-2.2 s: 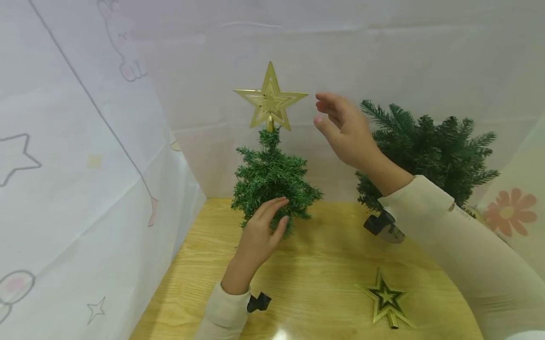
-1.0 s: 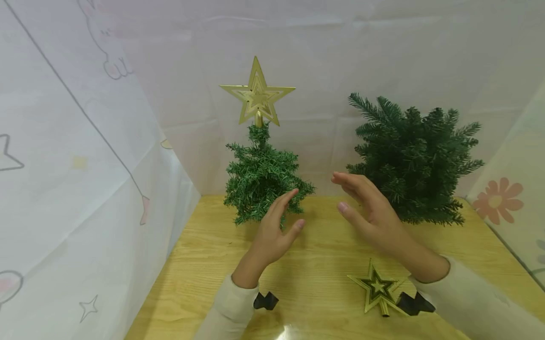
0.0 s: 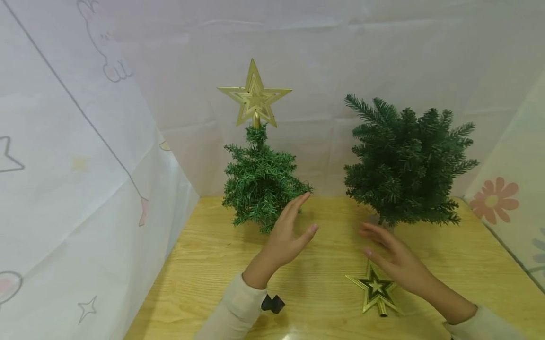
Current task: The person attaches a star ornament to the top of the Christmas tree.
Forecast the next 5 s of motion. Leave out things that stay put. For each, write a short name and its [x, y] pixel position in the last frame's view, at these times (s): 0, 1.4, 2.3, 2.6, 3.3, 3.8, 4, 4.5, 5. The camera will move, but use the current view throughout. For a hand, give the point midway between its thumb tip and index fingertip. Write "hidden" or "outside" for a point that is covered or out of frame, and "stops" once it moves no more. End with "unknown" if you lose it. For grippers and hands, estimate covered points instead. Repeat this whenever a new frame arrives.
left hand: [307, 209] [339, 200] [346, 195] [349, 197] [361, 197] stops
right hand: [358, 236] [370, 248] [373, 261] [375, 268] [374, 279] [375, 283] [375, 284] stops

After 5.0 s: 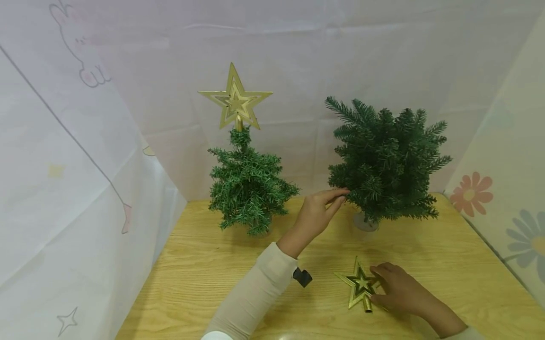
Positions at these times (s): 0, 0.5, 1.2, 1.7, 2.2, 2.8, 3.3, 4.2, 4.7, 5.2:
gold star tree topper: [361, 282] [363, 282] [362, 279] [363, 278] [361, 279] [360, 276] [360, 270] [365, 256] [369, 243] [374, 232]
right hand: [362, 284] [362, 286] [361, 284] [361, 278] [361, 278] [362, 272] [364, 267] [370, 255] [378, 244] [385, 234]

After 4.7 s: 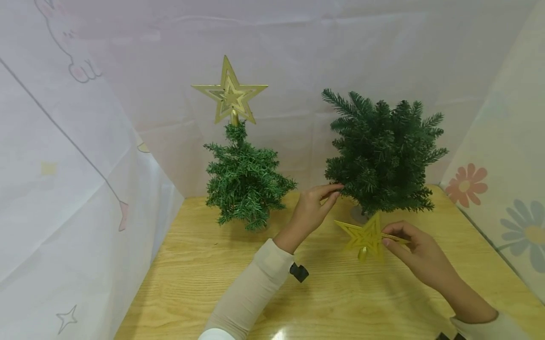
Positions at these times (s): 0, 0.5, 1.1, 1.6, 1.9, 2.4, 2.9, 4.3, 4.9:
gold star tree topper: [366, 236] [371, 226] [377, 210] [380, 196] [382, 190] [385, 179] [393, 164] [411, 132] [417, 125]
right hand: [375, 237] [382, 227] [392, 213] [396, 202] [397, 195] [398, 185] [406, 171] [427, 142] [433, 131]

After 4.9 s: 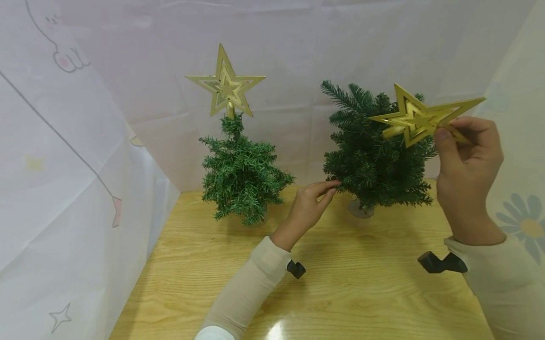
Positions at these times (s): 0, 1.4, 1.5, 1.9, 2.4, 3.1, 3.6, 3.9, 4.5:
gold star tree topper: [421, 119] [420, 107] [420, 107] [419, 108] [418, 107] [417, 105] [415, 106] [414, 106] [411, 104]
right hand: [436, 125] [436, 113] [436, 114] [434, 114] [432, 111] [431, 108] [431, 106] [430, 106] [429, 102]

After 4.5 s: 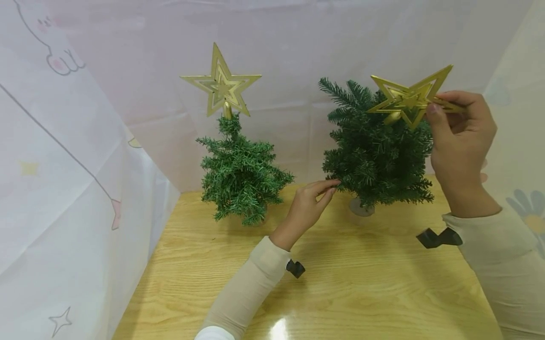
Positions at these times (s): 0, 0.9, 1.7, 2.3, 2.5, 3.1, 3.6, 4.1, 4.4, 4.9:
gold star tree topper: [410, 101] [403, 101] [399, 101] [394, 103] stops
right hand: [427, 98] [422, 99] [415, 98] [408, 95] stops

